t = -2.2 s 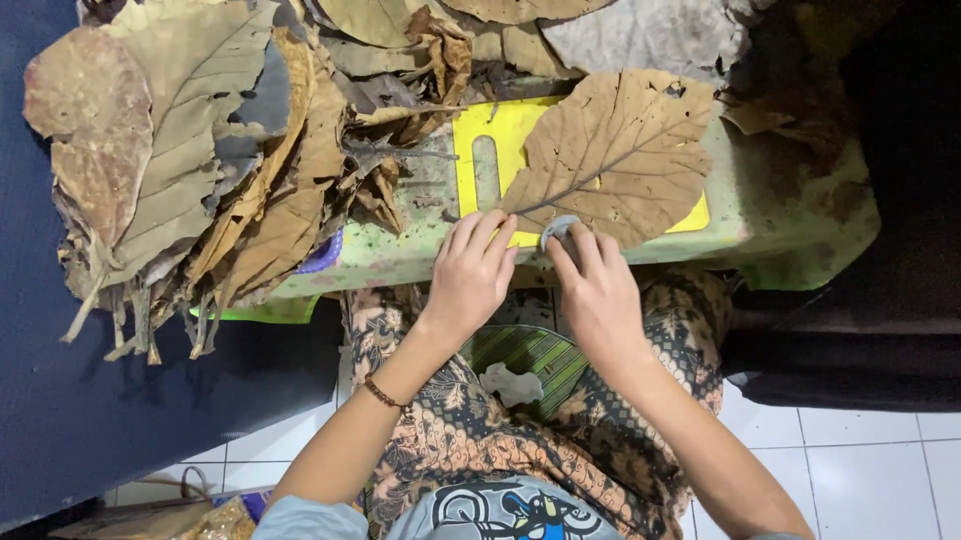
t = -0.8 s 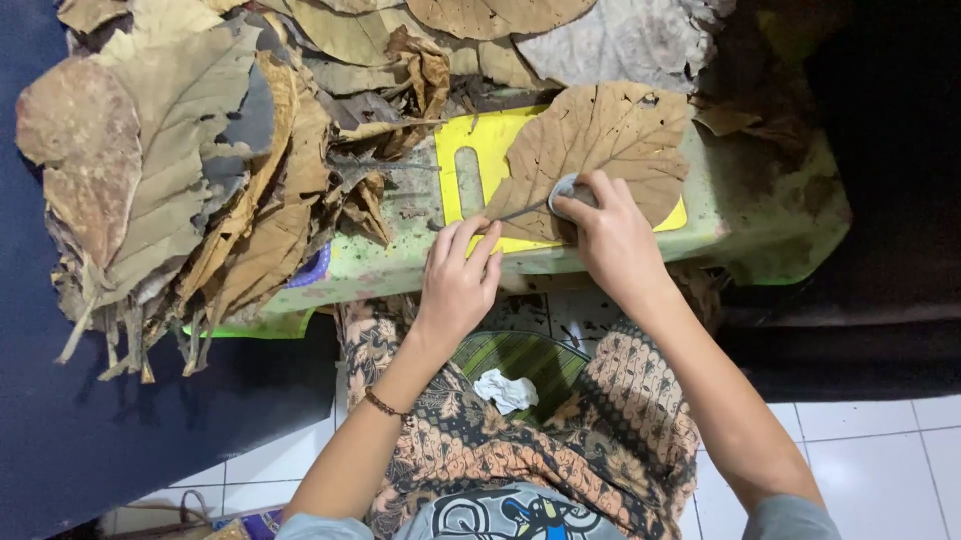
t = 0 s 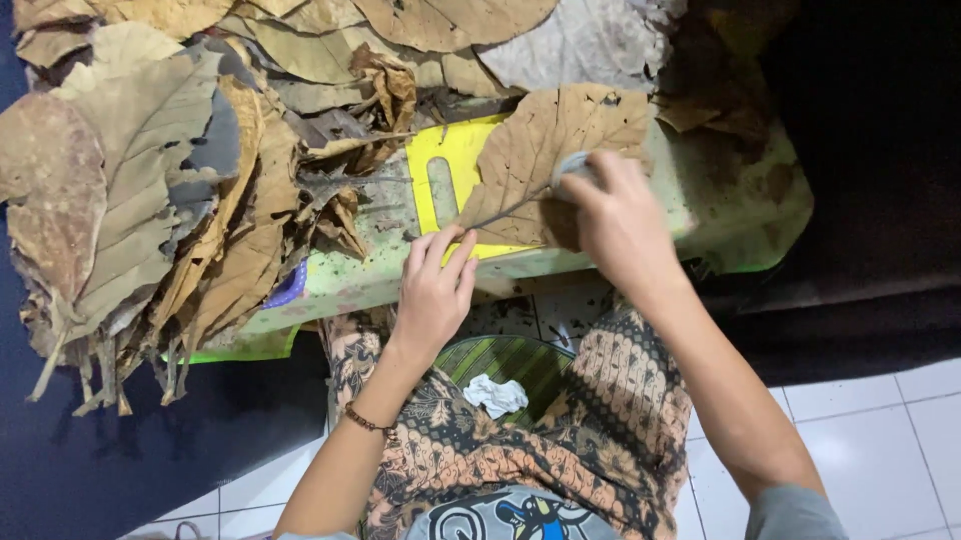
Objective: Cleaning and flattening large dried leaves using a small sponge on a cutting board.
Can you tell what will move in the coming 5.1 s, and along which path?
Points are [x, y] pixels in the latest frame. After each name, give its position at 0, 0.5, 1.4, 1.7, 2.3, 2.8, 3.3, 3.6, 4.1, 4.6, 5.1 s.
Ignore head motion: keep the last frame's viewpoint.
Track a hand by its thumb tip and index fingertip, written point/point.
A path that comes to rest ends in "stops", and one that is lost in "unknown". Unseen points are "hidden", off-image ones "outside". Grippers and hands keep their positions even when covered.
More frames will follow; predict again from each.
large dried leaf, tan on one side and grey on the other: [556, 162] [560, 161] [539, 189] [541, 193] [537, 188] [528, 187] [543, 186] [546, 180] [548, 208] [542, 201] [539, 214]
small grey-blue sponge: [571, 171] [607, 149] [613, 157] [630, 143] [605, 147] [554, 171] [456, 229] [461, 193] [488, 189] [484, 183] [506, 172]
left hand: [474, 257]/[476, 233] [471, 253]/[472, 231] [456, 269]/[457, 253] [451, 269]/[454, 253] [452, 267]/[454, 251] [452, 274]/[458, 258] [445, 274]/[456, 262] [447, 271]/[457, 261] [436, 280]/[453, 273] stops
right hand: [589, 199]/[564, 187] [619, 168]/[593, 162] [626, 174]/[603, 167] [635, 173]/[613, 159] [613, 170]/[591, 165] [568, 198]/[542, 183] [474, 247]/[455, 247] [477, 211]/[455, 203] [508, 203]/[484, 202] [502, 195]/[478, 197] [525, 190]/[494, 183]

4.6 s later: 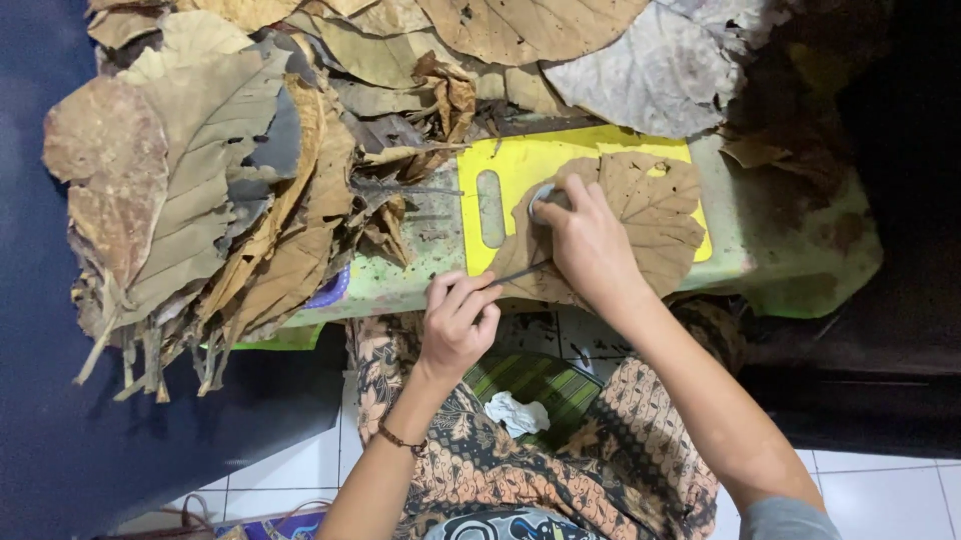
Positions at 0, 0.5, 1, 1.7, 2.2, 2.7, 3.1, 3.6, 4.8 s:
small grey-blue sponge: [542, 202] [569, 194] [564, 182] [568, 234] [591, 167] [583, 226] [600, 206] [619, 171] [615, 222]
right hand: [560, 216]/[533, 216] [587, 215]/[555, 204] [575, 200]/[555, 196] [576, 248]/[552, 242] [605, 183]/[581, 176] [601, 245]/[571, 237] [612, 225]/[587, 217] [632, 185]/[604, 177] [631, 245]/[599, 237]

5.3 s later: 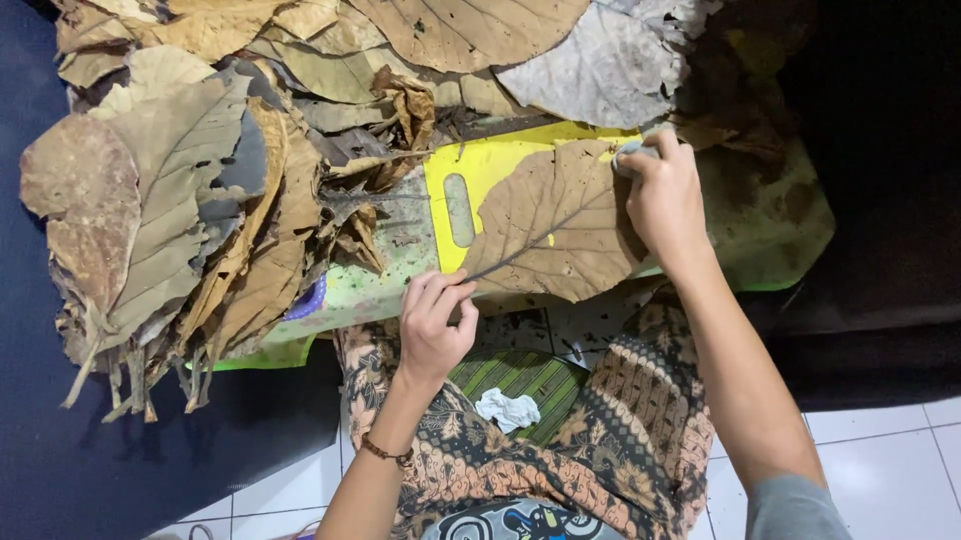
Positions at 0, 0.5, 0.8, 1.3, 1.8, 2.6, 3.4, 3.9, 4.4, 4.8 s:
large dried leaf, tan on one side and grey on the other: [559, 220] [563, 228] [566, 235] [605, 115] [577, 198] [576, 174] [578, 171] [579, 179] [560, 198] [575, 176]
small grey-blue sponge: [628, 158] [643, 159] [650, 166] [761, 165] [680, 218] [477, 225] [531, 195] [579, 229] [594, 227] [533, 213]
left hand: [464, 291]/[476, 284] [473, 287]/[461, 258] [472, 284]/[468, 267] [432, 253]/[477, 231] [450, 288]/[476, 256] [455, 253]/[468, 244] [455, 259]/[472, 239] [457, 262]/[476, 241] [444, 282]/[463, 253] [474, 257]/[487, 232]
right hand: [641, 170]/[616, 167] [649, 174]/[628, 162] [658, 185]/[637, 167] [754, 191]/[749, 158] [680, 243]/[671, 217] [492, 244]/[473, 234] [544, 220]/[519, 207] [593, 249]/[572, 235] [606, 244]/[583, 232] [549, 239]/[528, 231]

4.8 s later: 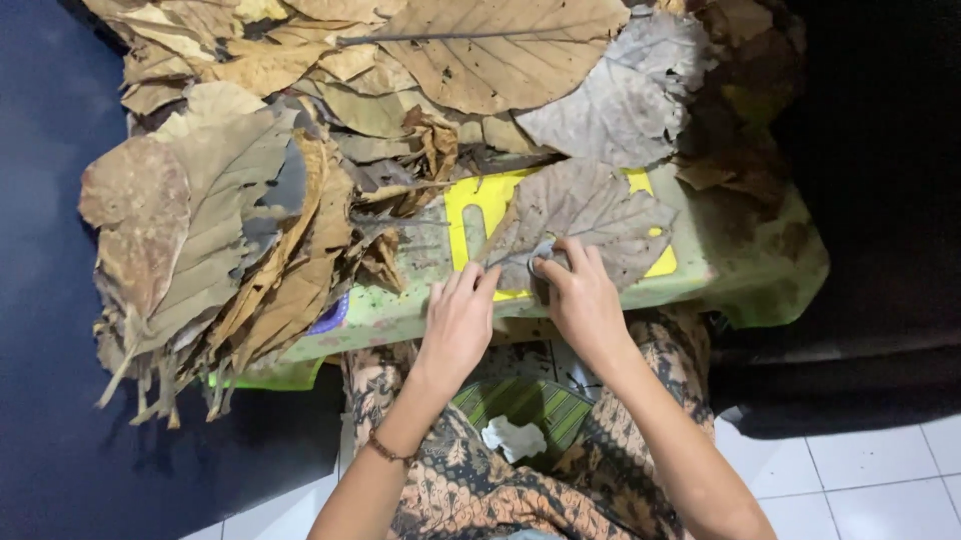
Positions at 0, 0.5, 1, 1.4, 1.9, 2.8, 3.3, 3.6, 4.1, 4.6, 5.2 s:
large dried leaf, tan on one side and grey on the other: [583, 222] [583, 228] [577, 234] [591, 234] [583, 243] [593, 245] [593, 251] [598, 242] [583, 251] [588, 255] [580, 249]
small grey-blue sponge: [544, 255] [542, 261] [627, 244] [554, 281] [634, 241] [617, 265] [661, 250] [580, 272] [652, 230] [669, 230] [636, 238]
left hand: [487, 295]/[499, 271] [491, 278]/[487, 250] [493, 278]/[489, 248] [502, 287]/[496, 254] [504, 286]/[501, 253] [509, 291]/[507, 258] [511, 292]/[510, 259] [510, 294]/[508, 260] [508, 293]/[506, 260] stops
right hand: [558, 280]/[539, 272] [554, 282]/[537, 272] [637, 263]/[620, 250] [571, 300]/[547, 289] [644, 254]/[622, 250] [616, 284]/[601, 273] [665, 267]/[648, 259] [586, 286]/[569, 283] [654, 247]/[637, 246] [675, 249]/[658, 239] [638, 255]/[621, 253]

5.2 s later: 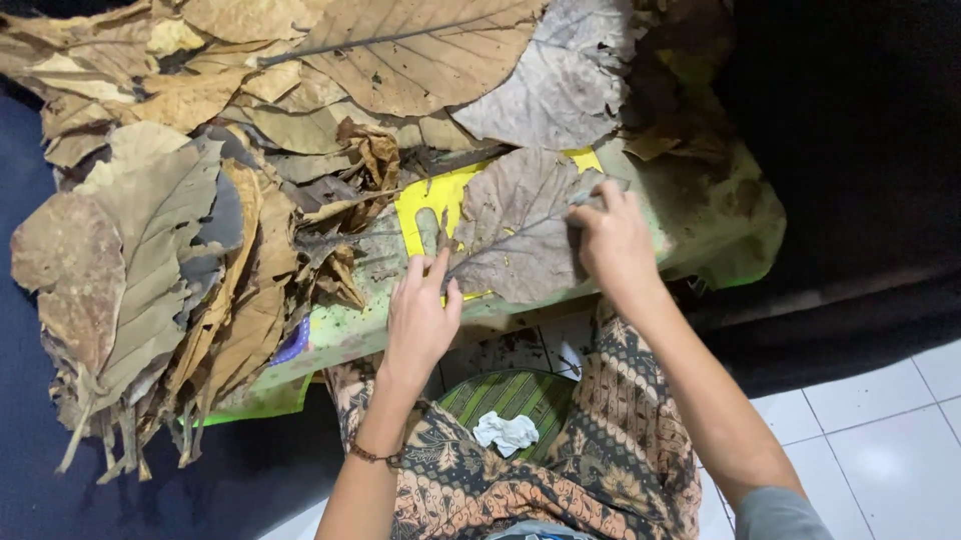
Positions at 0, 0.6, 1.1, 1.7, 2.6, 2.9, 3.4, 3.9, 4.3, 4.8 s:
large dried leaf, tan on one side and grey on the other: [524, 224] [535, 221] [538, 212] [534, 204] [521, 223] stops
small grey-blue sponge: [583, 204] [603, 214] [458, 256] [447, 213] [430, 225] [428, 222] [457, 265] [452, 235] [473, 234] [465, 213]
left hand: [452, 283]/[448, 251] [445, 282]/[451, 266] [436, 291]/[448, 280] [437, 291]/[449, 275] [403, 308]/[432, 287] [410, 308]/[434, 287] stops
right hand: [587, 221]/[570, 221] [612, 237]/[594, 220] [480, 266]/[456, 267] [461, 218]/[448, 226] [448, 235]/[430, 236] [446, 226]/[424, 228] [484, 273]/[452, 271] [473, 242]/[451, 247] [493, 246]/[460, 243] [479, 220]/[464, 227]

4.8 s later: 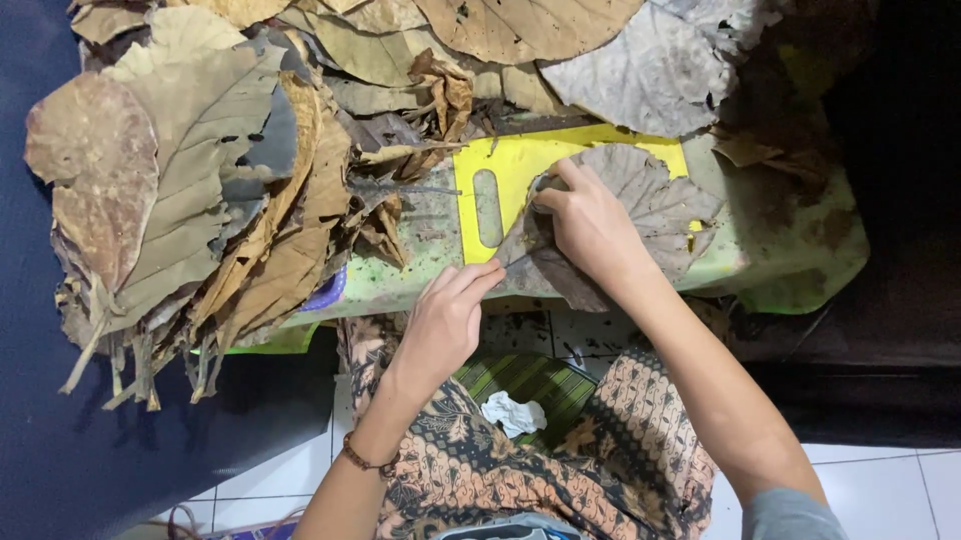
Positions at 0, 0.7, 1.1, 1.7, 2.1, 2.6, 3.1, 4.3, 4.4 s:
large dried leaf, tan on one side and grey on the other: [613, 225] [619, 227] [617, 222] [613, 240] [601, 222] [595, 228] [605, 227] [599, 237] [596, 236]
small grey-blue sponge: [545, 192] [554, 229] [549, 198] [559, 220] [553, 220] [551, 166] [563, 237] [592, 199] [600, 181]
right hand: [560, 203]/[540, 207] [579, 249]/[548, 249] [567, 213]/[545, 210] [581, 236]/[551, 225] [571, 234]/[547, 231] [573, 181]/[548, 178] [582, 253]/[552, 243] [606, 206]/[581, 202] [611, 189]/[586, 189]

